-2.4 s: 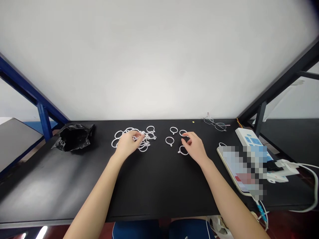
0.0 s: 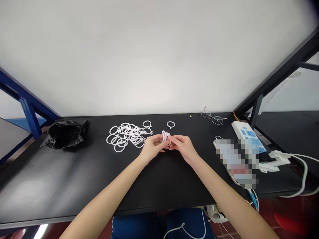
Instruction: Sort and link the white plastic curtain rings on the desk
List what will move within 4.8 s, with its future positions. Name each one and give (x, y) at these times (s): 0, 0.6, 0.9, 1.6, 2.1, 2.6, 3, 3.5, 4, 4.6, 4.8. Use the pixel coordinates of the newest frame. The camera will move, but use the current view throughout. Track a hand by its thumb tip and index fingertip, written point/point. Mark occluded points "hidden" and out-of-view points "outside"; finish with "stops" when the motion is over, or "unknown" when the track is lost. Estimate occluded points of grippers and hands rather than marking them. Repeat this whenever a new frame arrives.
bunch of white curtain rings: (166, 138) (161, 133) (156, 130) (161, 134) (165, 137) (165, 141) (165, 142) (169, 146) stops
white curtain ring: (171, 124) (170, 124) (172, 128) (167, 136) hidden hidden hidden hidden hidden hidden hidden
left hand: (170, 141)/(170, 138) (165, 137)/(165, 137) (162, 133)/(163, 134) (168, 138)/(168, 138) (170, 143)/(171, 140) (166, 136)/(171, 141) (163, 133)/(170, 140) (169, 145)/(174, 152) (172, 153)/(177, 159) (171, 156)/(179, 159) (172, 156)/(177, 157)
right hand: (169, 136)/(167, 140) (173, 130)/(171, 128) (172, 131)/(172, 133) (168, 134)/(169, 135) (168, 135)/(169, 135) (169, 141)/(165, 130) (166, 142)/(161, 138) (165, 144)/(162, 137) (163, 146)/(162, 146) (161, 143)/(163, 151) (162, 141)/(159, 143)

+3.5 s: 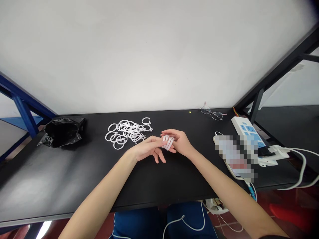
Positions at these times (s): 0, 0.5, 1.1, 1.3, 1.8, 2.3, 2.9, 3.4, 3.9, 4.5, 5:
left hand: (168, 141)/(174, 148) (171, 149)/(176, 155) (171, 152)/(178, 155) (171, 153)/(177, 153) (171, 148)/(174, 155) (175, 153)/(177, 159) (172, 140)/(173, 152) (168, 137)/(172, 154) (174, 143)/(174, 160) (173, 143)/(170, 160) (169, 143)/(163, 159)
right hand: (165, 141)/(161, 134) (162, 143)/(161, 142) (161, 140)/(163, 147) (161, 137)/(158, 140) (161, 145)/(155, 136) (161, 144)/(156, 141) (167, 139)/(162, 137) (165, 142)/(159, 140) (165, 146)/(170, 154) (163, 145)/(161, 146) (163, 142)/(161, 144)

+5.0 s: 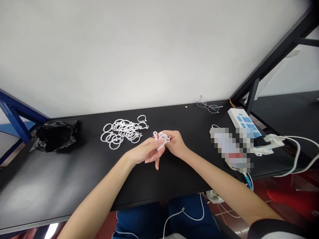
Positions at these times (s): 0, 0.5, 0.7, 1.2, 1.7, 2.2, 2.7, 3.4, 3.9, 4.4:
bunch of white curtain rings: (161, 139) (162, 140) (163, 139) (161, 139) (162, 140) (159, 136) (157, 141) (154, 138) (151, 135) (161, 128)
left hand: (163, 140)/(159, 156) (167, 141)/(156, 156) (165, 138)/(163, 154) (161, 133)/(156, 150) (161, 134)/(156, 152) (156, 131)/(155, 145) (155, 133)/(145, 150) (152, 130)/(148, 142) (150, 125)/(152, 132) (152, 128)/(151, 126)
right hand: (159, 139)/(156, 141) (157, 139)/(154, 138) (160, 137)/(156, 137) (162, 138)/(157, 138) (162, 138)/(157, 140) (159, 139)/(157, 136) (159, 135)/(162, 141) (159, 141)/(158, 138) (153, 142)/(153, 137) (160, 133)/(160, 132)

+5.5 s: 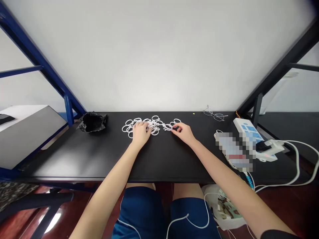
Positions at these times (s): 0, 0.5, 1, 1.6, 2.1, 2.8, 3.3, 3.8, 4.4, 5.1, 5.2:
white curtain ring: (156, 118) (156, 118) (156, 118) (157, 117) (168, 112) (168, 128) (166, 129) (164, 135) hidden hidden hidden
left hand: (150, 127)/(150, 126) (154, 128)/(151, 123) (155, 129)/(154, 127) (158, 119)/(159, 115) (172, 114)/(170, 110) (169, 131)/(169, 126) (169, 130)/(171, 127) (169, 137)/(169, 135) (167, 143)/(167, 144) (163, 145)/(161, 144) (164, 145)/(161, 145)
right hand: (173, 130)/(173, 128) (174, 129)/(174, 128) (171, 133)/(168, 131) (174, 126)/(173, 125) (177, 124)/(175, 123) (172, 128)/(168, 126) (169, 129)/(166, 128) (165, 133)/(163, 135) (162, 136)/(171, 142) (161, 138)/(172, 145) (161, 138)/(172, 145)

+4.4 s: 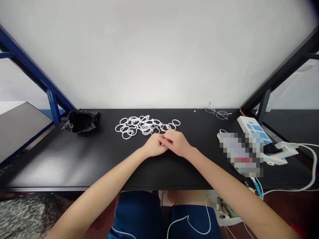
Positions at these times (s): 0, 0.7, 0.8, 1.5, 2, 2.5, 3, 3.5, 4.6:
white curtain ring: hidden hidden hidden hidden (171, 126) (174, 128) (170, 142) (169, 145) (176, 124)
left hand: (165, 145)/(166, 146) (161, 148)/(158, 147) (162, 148)/(159, 148) (168, 138)/(164, 136) (150, 127)/(146, 129) (153, 127)/(148, 128) (153, 126)/(152, 123) (153, 125)/(151, 122) (155, 125)/(151, 120)
right hand: (160, 139)/(170, 145) (159, 141)/(171, 148) (159, 141)/(171, 148) (168, 129)/(177, 138) (170, 127)/(179, 136) (173, 124)/(171, 130) (166, 130)/(168, 132) (169, 143)/(165, 139) (177, 122)/(180, 123)

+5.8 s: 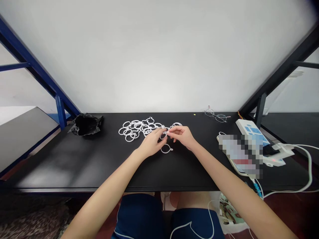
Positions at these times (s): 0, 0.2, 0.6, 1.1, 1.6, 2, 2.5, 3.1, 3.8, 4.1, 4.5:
white curtain ring: (166, 133) (166, 133) (166, 134) (166, 135) (167, 140) (166, 144) stops
white curtain ring: hidden hidden hidden hidden hidden hidden hidden (156, 134) (157, 130) (163, 132) (165, 136)
left hand: (167, 138)/(169, 132) (168, 136)/(170, 131) (169, 137)/(169, 134) (169, 139)/(170, 136) (170, 144)/(170, 135) (170, 149)/(171, 141) (170, 147)/(169, 139) (154, 134)/(157, 133) (161, 132)/(162, 129) (165, 134)/(165, 130) (166, 135)/(166, 130)
right hand: (168, 135)/(168, 133) (169, 133)/(169, 131) (169, 134)/(169, 132) (169, 135)/(169, 133) (175, 124)/(176, 128) (175, 124)/(176, 128) (178, 121)/(178, 127) (178, 121)/(177, 128) (173, 126)/(173, 129) (168, 136)/(167, 132) (166, 136)/(166, 133)

